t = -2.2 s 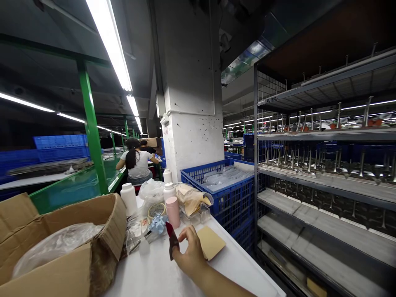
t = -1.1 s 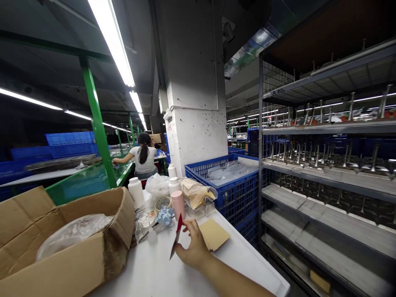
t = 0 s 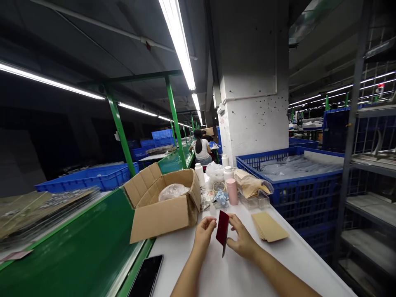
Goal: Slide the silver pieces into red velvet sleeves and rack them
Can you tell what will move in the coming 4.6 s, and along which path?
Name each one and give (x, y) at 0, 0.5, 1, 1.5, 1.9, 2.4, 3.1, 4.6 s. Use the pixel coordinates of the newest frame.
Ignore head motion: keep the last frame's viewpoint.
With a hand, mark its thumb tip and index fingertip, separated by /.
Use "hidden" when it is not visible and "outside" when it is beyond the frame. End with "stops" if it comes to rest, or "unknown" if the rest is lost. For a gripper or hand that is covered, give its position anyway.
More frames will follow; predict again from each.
dark red velvet piece: (222, 229) (223, 228) (215, 225) (221, 223) (221, 222) (220, 221) (221, 225) (222, 226)
left hand: (216, 221)/(215, 222) (221, 225)/(218, 226) (208, 218)/(207, 220) (211, 219)/(211, 220) stops
right hand: (227, 238)/(220, 223) (229, 238)/(220, 220) (230, 232)/(226, 223) (235, 216)/(237, 223) (238, 215)/(239, 221) (240, 211)/(242, 224) (240, 211)/(240, 221) (242, 210)/(244, 222)

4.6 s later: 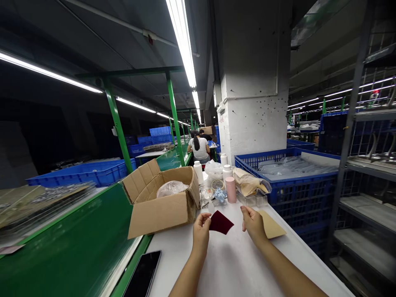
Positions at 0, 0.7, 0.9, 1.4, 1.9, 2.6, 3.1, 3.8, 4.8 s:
right hand: (241, 207)/(243, 219) (241, 211)/(239, 216) (240, 209)/(241, 215) (232, 232)/(228, 213) (233, 223)/(230, 219) (232, 224)/(231, 220) (231, 224)/(230, 221) (230, 224)/(231, 222) (230, 225)/(227, 222)

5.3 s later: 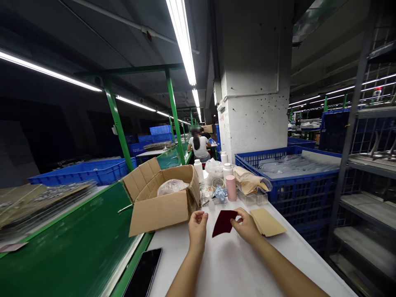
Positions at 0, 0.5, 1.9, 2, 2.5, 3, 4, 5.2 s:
dark red velvet piece: (224, 222) (226, 222) (236, 200) (236, 201) (235, 206) (232, 205) (228, 210) (226, 211)
left hand: (209, 213)/(205, 213) (204, 210)/(206, 213) (243, 240)/(244, 226) (243, 240)/(244, 228) (250, 241)/(242, 249) (245, 238)/(244, 253) (248, 244)/(245, 260) (239, 250)/(247, 259)
right hand: (233, 220)/(230, 216) (233, 219)/(230, 216) (239, 210)/(242, 208) (238, 211)/(242, 208) (237, 216)/(239, 206) (236, 217)/(237, 205) (234, 220)/(232, 211) (234, 221)/(231, 212)

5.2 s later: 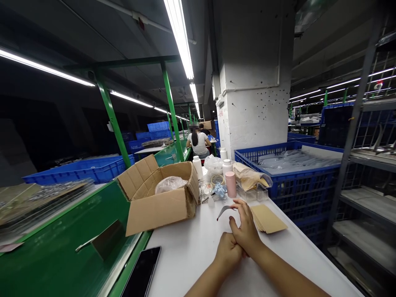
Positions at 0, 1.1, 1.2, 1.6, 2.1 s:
dark red velvet piece: (226, 209) (225, 211) (225, 212) (235, 208) (242, 205)
left hand: (240, 248)/(247, 258) (235, 243)/(242, 251) (234, 244)/(240, 251) (231, 249)/(239, 254) (235, 255)/(242, 260)
right hand: (234, 219)/(231, 209) (233, 218)/(230, 211) (234, 218)/(230, 210) (241, 210)/(239, 203) (245, 207)/(244, 202)

